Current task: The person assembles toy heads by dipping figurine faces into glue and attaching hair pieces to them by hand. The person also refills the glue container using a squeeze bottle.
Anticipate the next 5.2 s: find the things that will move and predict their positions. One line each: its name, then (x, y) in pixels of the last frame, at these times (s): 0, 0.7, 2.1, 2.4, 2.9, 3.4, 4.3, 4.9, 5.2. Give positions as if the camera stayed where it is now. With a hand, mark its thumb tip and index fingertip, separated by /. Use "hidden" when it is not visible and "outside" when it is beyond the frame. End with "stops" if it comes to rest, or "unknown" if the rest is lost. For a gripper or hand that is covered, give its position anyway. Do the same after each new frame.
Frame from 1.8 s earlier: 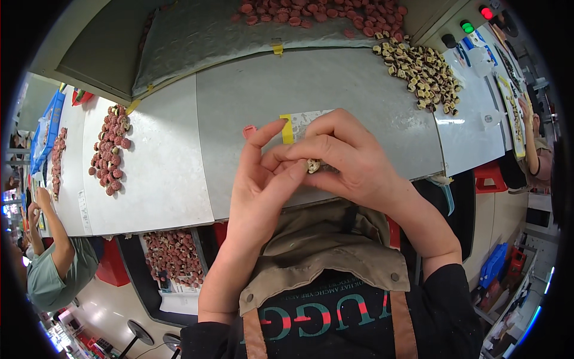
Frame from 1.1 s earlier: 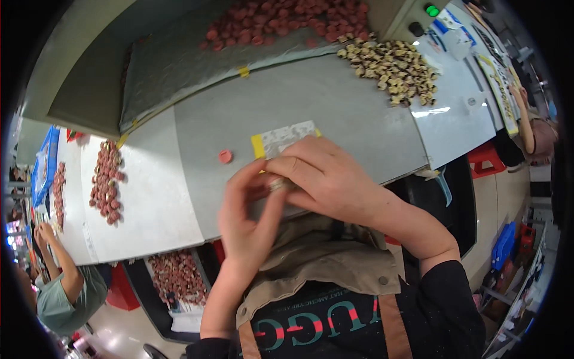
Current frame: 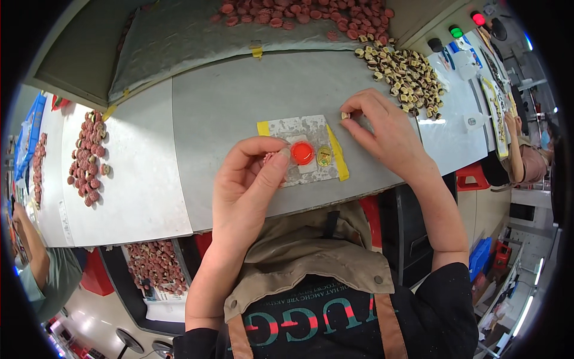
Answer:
pink toy hair piece: (270, 159) (260, 145) (262, 147) (262, 148) (264, 149) (289, 164) (288, 166) hidden hidden
cream and brown figurine face: (345, 116) (330, 114) (293, 149) (264, 153) (269, 154) (296, 166) (296, 168) hidden hidden
left hand: (278, 158)/(278, 143) (240, 152)/(256, 126) (238, 153)/(253, 132) (244, 153)/(257, 135) (256, 164)/(245, 136) (296, 177)/(261, 128) (292, 175)/(274, 142) (258, 39)/(256, 20) (280, 24)/(279, 12)
right hand: (348, 122)/(346, 110) (341, 118)/(332, 106) (305, 155)/(295, 141) (277, 155)/(266, 139) (278, 164)/(268, 140) (283, 173)/(277, 154) (288, 174)/(293, 158) (367, 58)/(369, 47) (362, 62)/(363, 55)

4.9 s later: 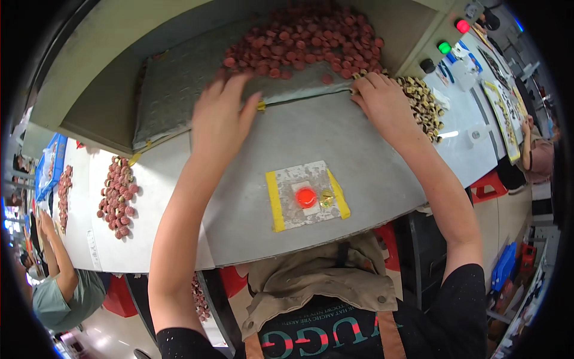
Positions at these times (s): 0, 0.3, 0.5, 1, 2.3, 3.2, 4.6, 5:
cream and brown figurine face: hidden hidden (341, 128) (348, 167) hidden (348, 187) (293, 202) (265, 221)
left hand: (253, 100)/(248, 81) (273, 78)/(270, 66) (263, 83)/(262, 74) (228, 105)/(229, 96) (246, 217)/(257, 197) (242, 219)/(256, 197) (246, 219)/(258, 195) (252, 219)/(261, 202)
right hand: (356, 97)/(356, 87) (352, 103)/(351, 96) (347, 134)/(345, 124) (348, 177)/(341, 162) (352, 185)/(350, 175) (355, 193)/(349, 181) (307, 203)/(293, 195) (281, 219)/(265, 210)

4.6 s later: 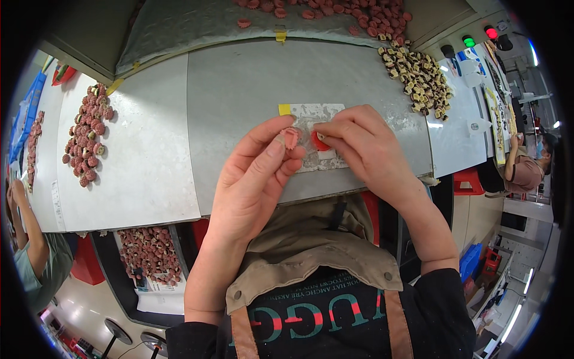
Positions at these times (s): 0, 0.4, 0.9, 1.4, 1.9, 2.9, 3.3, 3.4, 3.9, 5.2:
cream and brown figurine face: (321, 136) (302, 145) (316, 143) (327, 157) (311, 147) hidden hidden hidden hidden hidden
pink toy hair piece: (290, 138) (293, 139) (309, 138) (319, 155) (304, 145) hidden hidden hidden hidden hidden
pink toy hair piece: hidden hidden hidden hidden hidden (287, 18) (303, 120) (313, 134) (298, 135) (293, 131)
cream and brown figurine face: hidden hidden hidden hidden hidden (386, 103) (385, 107) (375, 110) (362, 112) (321, 138)
left hand: (272, 142)/(287, 117) (281, 143)/(293, 125) (303, 155)/(302, 133) (329, 165)/(297, 112) (306, 152)/(294, 114) (295, 29)/(293, 15) (299, 125)/(299, 101) (307, 136)/(309, 114) (279, 138)/(292, 115) (277, 136)/(288, 113)
right hand: (336, 140)/(324, 127) (320, 147)/(308, 130) (321, 152)/(319, 132) (312, 167)/(319, 143) (328, 154)/(332, 133) (390, 109)/(390, 99) (383, 116)/(388, 105) (375, 117)/(379, 106) (371, 119)/(367, 107) (336, 146)/(328, 132)

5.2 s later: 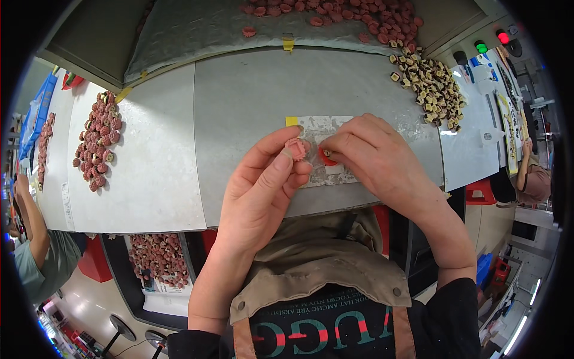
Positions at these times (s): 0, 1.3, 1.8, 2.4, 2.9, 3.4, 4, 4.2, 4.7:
pink toy hair piece: (295, 149) (319, 167) (326, 167) hidden hidden hidden hidden hidden hidden
cream and brown figurine face: (326, 153) (327, 169) (335, 169) hidden hidden hidden hidden hidden hidden
pink toy hair piece: (248, 31) (248, 31) (248, 31) (248, 31) (287, 58) (322, 148) (309, 153) stops
cream and brown figurine face: hidden hidden hidden hidden (394, 112) (390, 117) (381, 122) (376, 127) (325, 159)
left hand: (278, 155)/(291, 130) (312, 169)/(298, 128) (338, 180)/(318, 134) (209, 87)/(209, 59) (301, 59)/(299, 47) (319, 146)/(325, 125) (293, 156)/(308, 135) (292, 158)/(307, 136) (285, 158)/(300, 133)
right hand: (342, 162)/(333, 148) (317, 182)/(318, 157) (325, 175)/(331, 159) (412, 80)/(408, 68) (386, 121)/(392, 110) (393, 124)/(394, 110) (392, 125)/(387, 115) (386, 133)/(381, 122) (336, 163)/(330, 150)

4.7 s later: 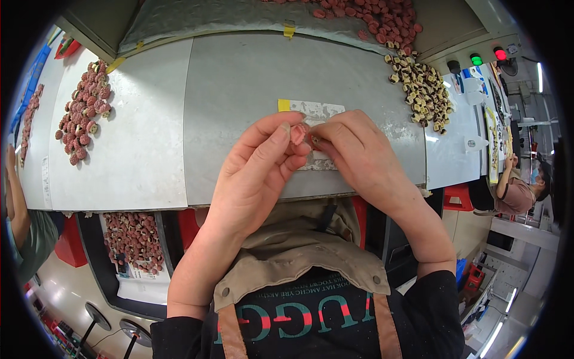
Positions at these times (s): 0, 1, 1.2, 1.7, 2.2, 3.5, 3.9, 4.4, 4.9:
pink toy hair piece: (297, 134) (305, 133) (307, 131) (328, 151) (326, 156) hidden hidden hidden hidden
cream and brown figurine face: (316, 141) (314, 140) (316, 135) (340, 153) (338, 159) hidden hidden hidden hidden
pink toy hair piece: hidden hidden hidden hidden hidden hidden (273, 42) (293, 121) (291, 127)
cream and brown figurine face: hidden hidden hidden hidden hidden hidden (384, 106) (362, 119) (320, 142)
left hand: (280, 133)/(295, 111) (293, 135)/(307, 119) (300, 141)/(304, 119) (328, 156)/(305, 108) (332, 165)/(318, 115) (327, 14)/(322, 1) (281, 46)/(283, 36) (277, 113)/(294, 100) (271, 124)/(288, 102)
right hand: (326, 146)/(323, 132) (322, 145)/(323, 128) (322, 146)/(324, 127) (321, 162)/(323, 137) (321, 159)/(333, 144) (397, 107)/(396, 98) (383, 117)/(382, 98) (372, 127)/(369, 114) (333, 147)/(327, 135)

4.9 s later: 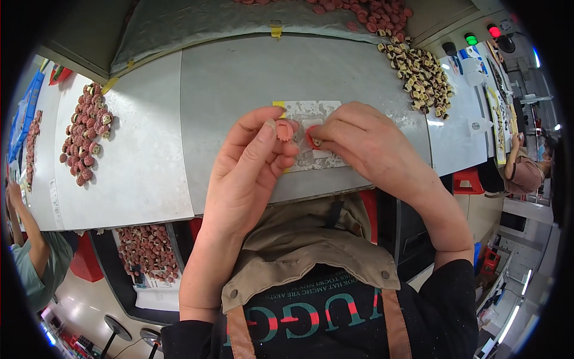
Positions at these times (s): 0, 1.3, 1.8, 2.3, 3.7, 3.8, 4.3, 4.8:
pink toy hair piece: (284, 131) (305, 146) (305, 144) hidden hidden hidden hidden hidden
pink toy hair piece: hidden hidden hidden hidden (294, 125) (291, 129) (284, 131) (284, 128)
cream and brown figurine face: hidden hidden hidden hidden (363, 105) (360, 103) (318, 137) (316, 137)
left hand: (263, 130)/(278, 106) (309, 153)/(275, 101) (316, 155)/(294, 111) (201, 67)/(200, 38) (276, 121)/(294, 107) (270, 127)/(291, 109) (264, 132)/(280, 107) (266, 129)/(280, 106)
right hand: (330, 146)/(323, 134) (301, 161)/(298, 131) (307, 155)/(309, 133) (398, 54)/(396, 45) (369, 112)/(366, 100) (368, 110)/(363, 100) (329, 146)/(319, 129) (327, 144)/(317, 130)

